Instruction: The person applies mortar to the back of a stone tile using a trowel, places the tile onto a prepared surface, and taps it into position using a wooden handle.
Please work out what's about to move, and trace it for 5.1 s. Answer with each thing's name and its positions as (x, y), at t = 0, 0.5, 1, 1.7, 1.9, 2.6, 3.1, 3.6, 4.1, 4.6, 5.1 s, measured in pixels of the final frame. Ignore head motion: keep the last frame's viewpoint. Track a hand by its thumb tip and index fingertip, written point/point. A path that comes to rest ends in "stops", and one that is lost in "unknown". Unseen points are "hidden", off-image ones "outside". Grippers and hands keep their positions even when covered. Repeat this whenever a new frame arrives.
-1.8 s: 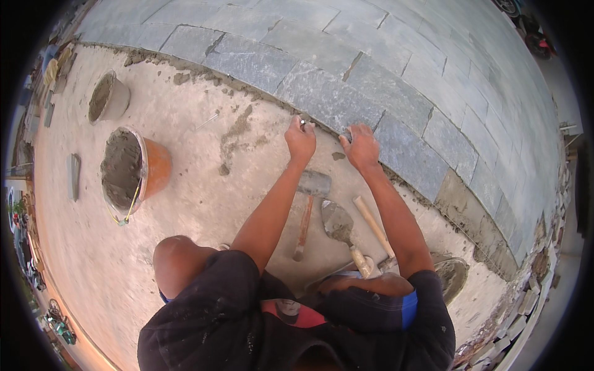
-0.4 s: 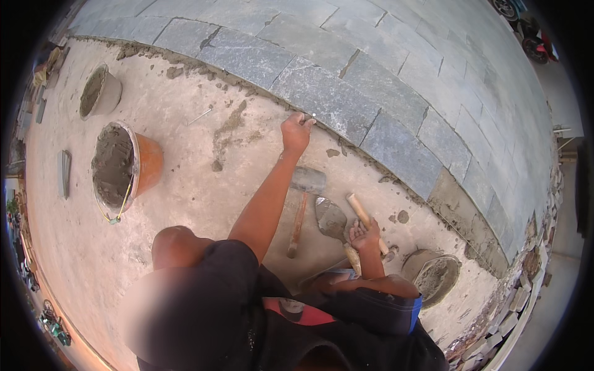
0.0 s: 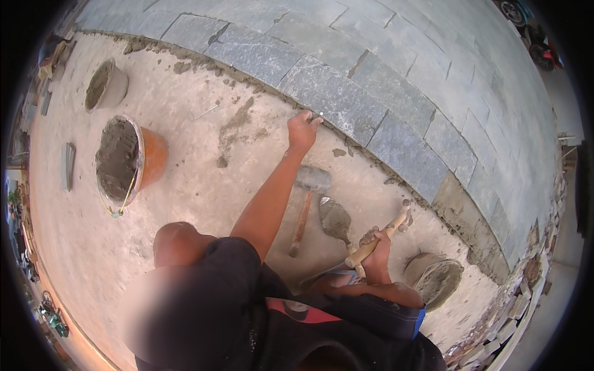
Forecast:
metal hammer with pale wooden handle: (383, 236) (386, 192) (353, 129) (341, 137) (352, 121) (342, 137) stops
right hand: (376, 229)/(374, 226) (364, 216)/(372, 209) (353, 157)/(361, 158) (343, 154)/(355, 156) (351, 146)/(360, 150) (344, 157)/(357, 158) (342, 158)/(355, 156) (342, 157)/(356, 156) (342, 159)/(355, 158) (342, 152)/(355, 152) (340, 157)/(353, 156)

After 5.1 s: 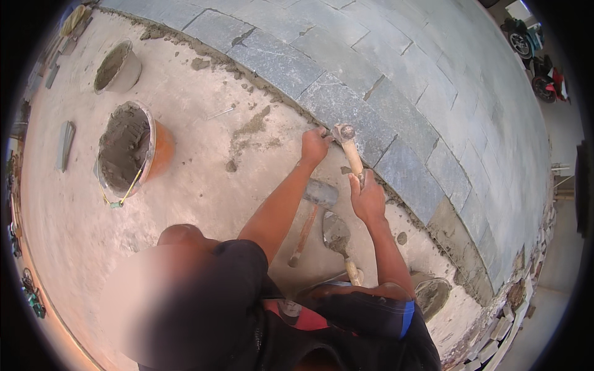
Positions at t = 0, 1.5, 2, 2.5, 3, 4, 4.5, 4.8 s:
metal hammer with pale wooden handle: (354, 158) (368, 253) (377, 258) (441, 163) (420, 142) (416, 147) (430, 158) (439, 183)
small steel nail: (223, 113) (292, 117) (294, 133) (296, 150) (298, 166) stops
left hand: (331, 139)/(323, 139) (282, 122)/(279, 121) (327, 111)/(325, 98) (350, 112)/(352, 93) (350, 112)/(351, 92) (352, 112)/(351, 90) (350, 110)/(349, 87) (386, 157)/(393, 132)
right hand: (350, 175)/(361, 175) (373, 231)/(389, 221) (381, 238)/(392, 223) (471, 181)/(470, 185) (442, 162)/(442, 165) (437, 162)/(436, 165) (447, 177)/(447, 182) (457, 202)/(456, 204)

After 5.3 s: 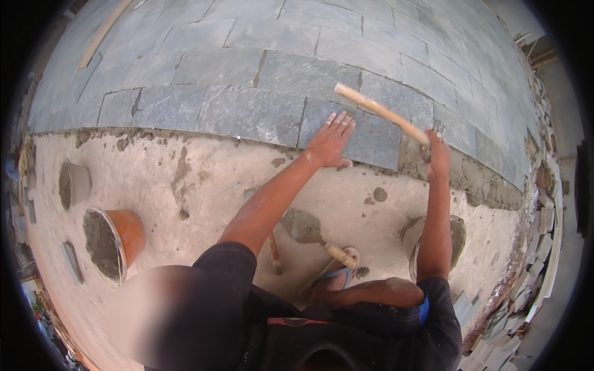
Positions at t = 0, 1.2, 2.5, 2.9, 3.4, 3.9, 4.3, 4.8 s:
metal hammer with pale wooden handle: (396, 120) (421, 134) (364, 210) (359, 217) (360, 219) (377, 236) (395, 209) (384, 188)
small steel nail: (228, 187) (228, 187) hidden hidden (344, 163) (350, 163) stops
right hand: (429, 130)/(428, 132) (445, 149)/(442, 149) (391, 196)/(395, 199) (383, 206)/(393, 213) (374, 213)/(369, 215) (384, 221)/(381, 222) (385, 215)/(395, 206) (377, 199)/(389, 183)

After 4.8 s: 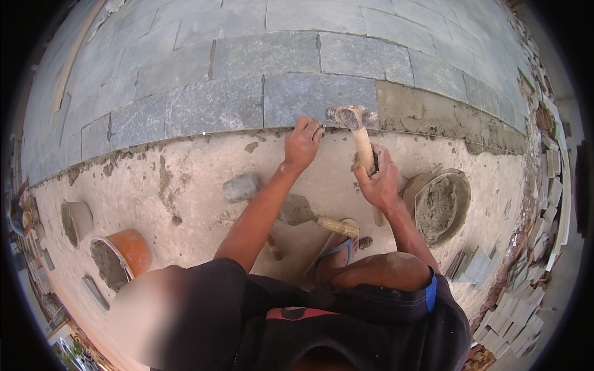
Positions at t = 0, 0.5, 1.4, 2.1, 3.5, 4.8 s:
metal hammer with pale wooden handle: (365, 151) (356, 147) (362, 142) (346, 149) (352, 142) (368, 174)
left hand: (322, 132)/(318, 125) (321, 133)/(314, 127) (319, 131)/(309, 121) (323, 134)/(310, 122) (321, 134)/(308, 122) (317, 128)/(304, 118)
right hand: (359, 164)/(370, 145) (352, 158)/(365, 147) (353, 151)/(364, 142) (347, 158)/(360, 153) (347, 154)/(360, 150) (364, 171)/(368, 178)

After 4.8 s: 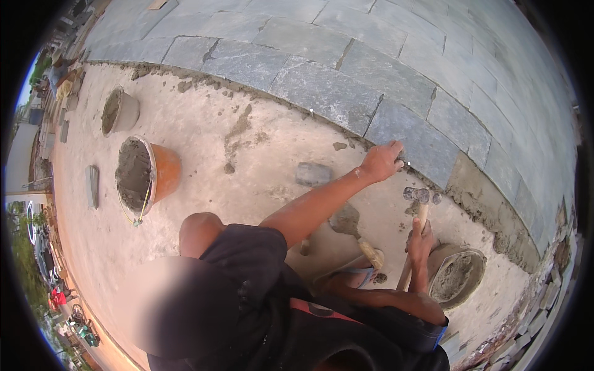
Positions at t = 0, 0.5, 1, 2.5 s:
metal hammer with pale wooden handle: (420, 223) (403, 237) (398, 237) (398, 237)
left hand: (403, 164)/(398, 149) (251, 89)/(242, 98) (246, 90)/(239, 91) (338, 119)/(330, 116)
right hand: (418, 219)/(416, 226) (399, 232)/(401, 240) (425, 224)/(427, 227) (495, 232)/(494, 234)

